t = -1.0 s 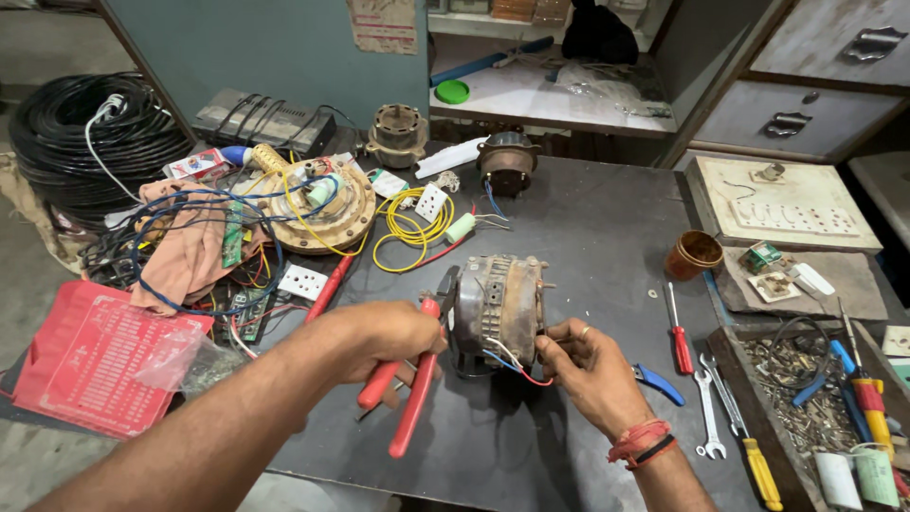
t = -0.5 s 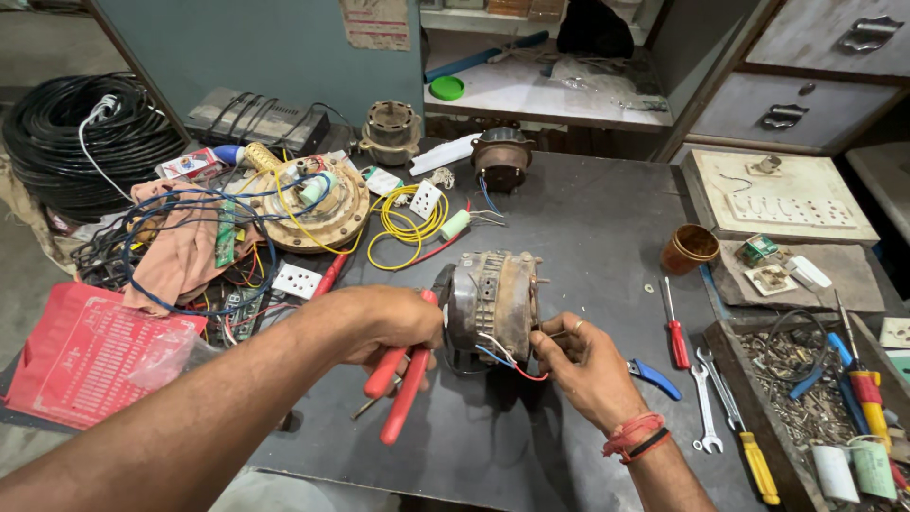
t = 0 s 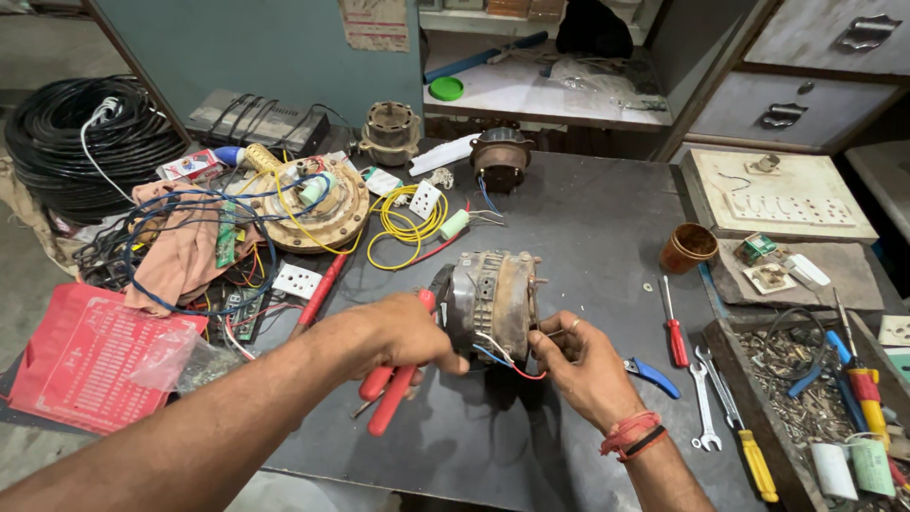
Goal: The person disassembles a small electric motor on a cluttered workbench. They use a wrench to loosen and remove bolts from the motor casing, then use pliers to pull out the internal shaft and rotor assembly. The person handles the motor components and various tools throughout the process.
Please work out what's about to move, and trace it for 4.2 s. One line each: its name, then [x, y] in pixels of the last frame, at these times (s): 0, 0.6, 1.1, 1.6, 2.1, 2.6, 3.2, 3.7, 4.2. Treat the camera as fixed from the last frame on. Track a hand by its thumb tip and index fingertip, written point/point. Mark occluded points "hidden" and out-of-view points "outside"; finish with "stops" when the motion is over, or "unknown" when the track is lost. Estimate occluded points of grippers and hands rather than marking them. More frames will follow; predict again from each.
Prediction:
red-handled pliers: [415, 334] [403, 340] [418, 341] [413, 339] [409, 337] [415, 336] [409, 339] [404, 350] [397, 323]
small thin metal wrench: [552, 334] [552, 335] [553, 334] [548, 334] [548, 333] [548, 322] [548, 285] [559, 277] [537, 293]
left hand: [460, 367]/[433, 363] [433, 350]/[428, 362] [439, 345]/[436, 355] [447, 335]/[436, 351] [451, 346]/[430, 357] [452, 349]/[424, 365] [454, 341]/[422, 365] [431, 324]/[434, 354] [417, 295]/[429, 323]
right hand: [532, 339]/[533, 343] [535, 338]/[535, 344] [532, 339]/[535, 343] [528, 340]/[532, 345] [529, 337]/[532, 343] [538, 332]/[543, 335] [558, 295]/[552, 282] [587, 283]/[573, 276] [559, 306]/[550, 310]

